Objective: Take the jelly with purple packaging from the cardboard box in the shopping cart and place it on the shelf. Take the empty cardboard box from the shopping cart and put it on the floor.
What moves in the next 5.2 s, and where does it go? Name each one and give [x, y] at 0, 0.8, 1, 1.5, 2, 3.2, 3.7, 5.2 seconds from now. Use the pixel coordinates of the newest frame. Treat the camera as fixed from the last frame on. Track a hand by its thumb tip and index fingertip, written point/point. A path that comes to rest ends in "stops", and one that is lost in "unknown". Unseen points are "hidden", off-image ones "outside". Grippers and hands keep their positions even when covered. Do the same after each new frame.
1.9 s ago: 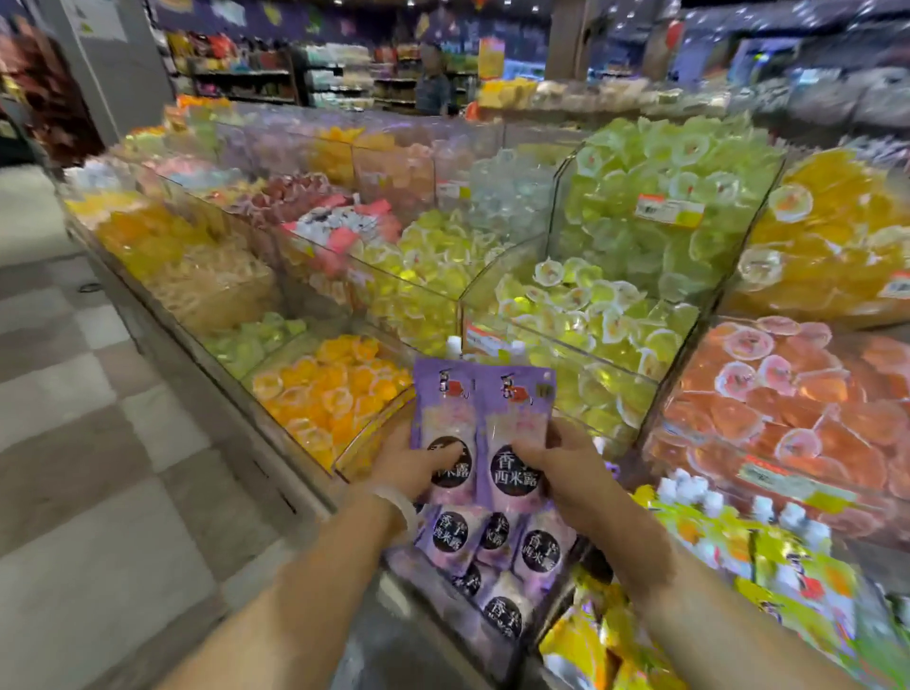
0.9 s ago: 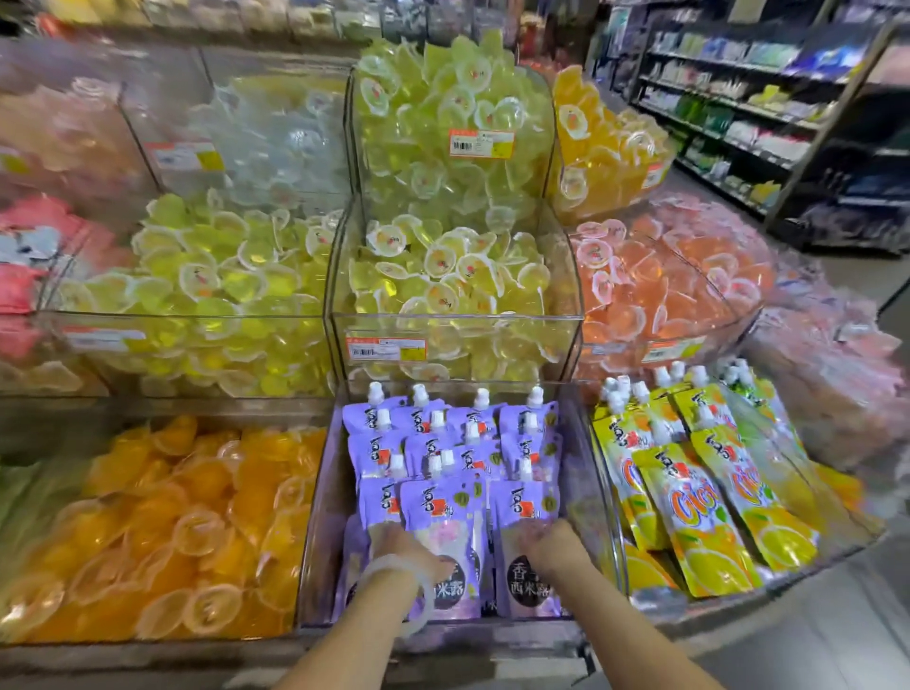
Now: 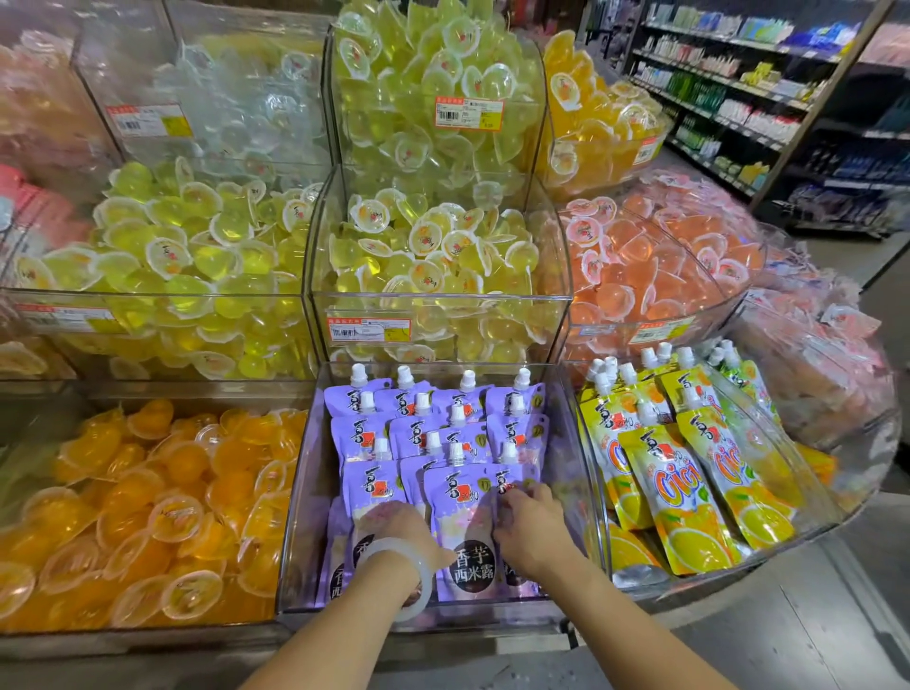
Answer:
left hand: [449, 541]/[408, 518] [679, 467]/[665, 382] [898, 509]/[897, 428] outside outside outside outside outside
right hand: [490, 516]/[501, 521] [726, 458]/[744, 399] outside outside outside outside outside outside

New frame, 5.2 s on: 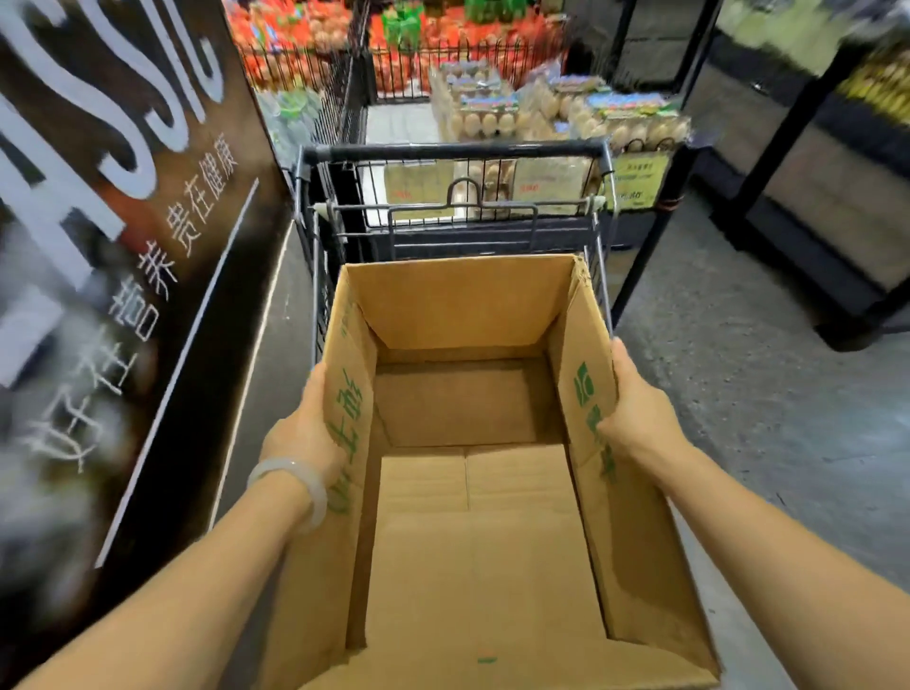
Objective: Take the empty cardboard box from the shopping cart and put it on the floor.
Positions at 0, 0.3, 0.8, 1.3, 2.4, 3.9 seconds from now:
open cardboard box: [476, 477] [540, 521] outside hidden hidden hidden
left hand: [338, 439]/[317, 361] [286, 455]/[290, 298] outside unknown
right hand: [606, 421]/[615, 330] [796, 466]/[855, 302] unknown

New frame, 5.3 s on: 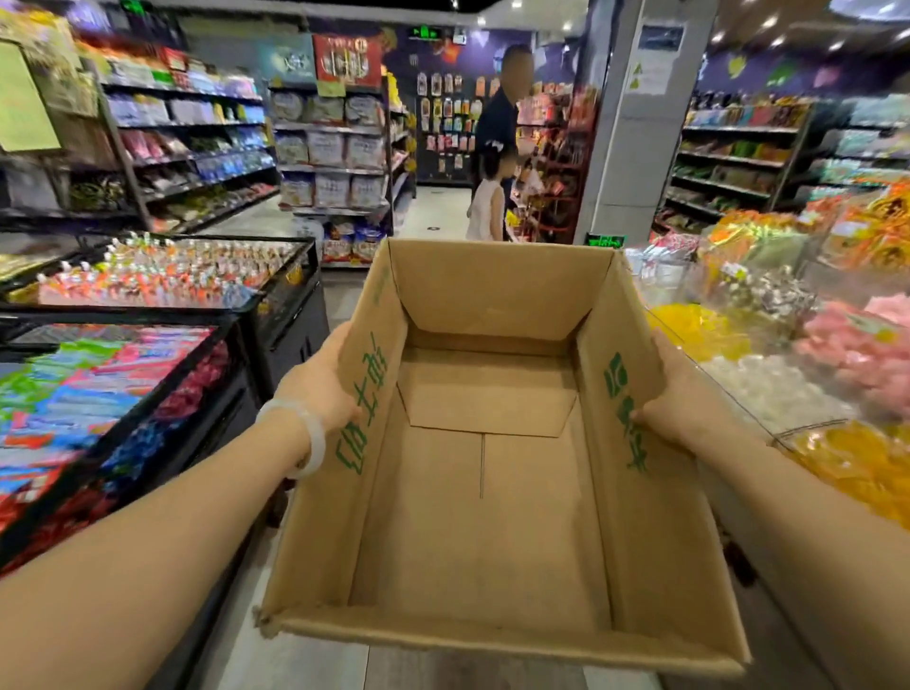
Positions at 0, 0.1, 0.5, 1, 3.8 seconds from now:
open cardboard box: [495, 452] [486, 409] [480, 305] [498, 263] [577, 337]
left hand: [362, 406]/[353, 314] [373, 369]/[365, 292] [414, 281]/[414, 232] [452, 245]/[453, 216] [557, 329]/[565, 322]
right hand: [630, 409]/[643, 331] [603, 372]/[616, 306] [555, 290]/[570, 251] [551, 249]/[558, 226] [590, 349]/[606, 349]

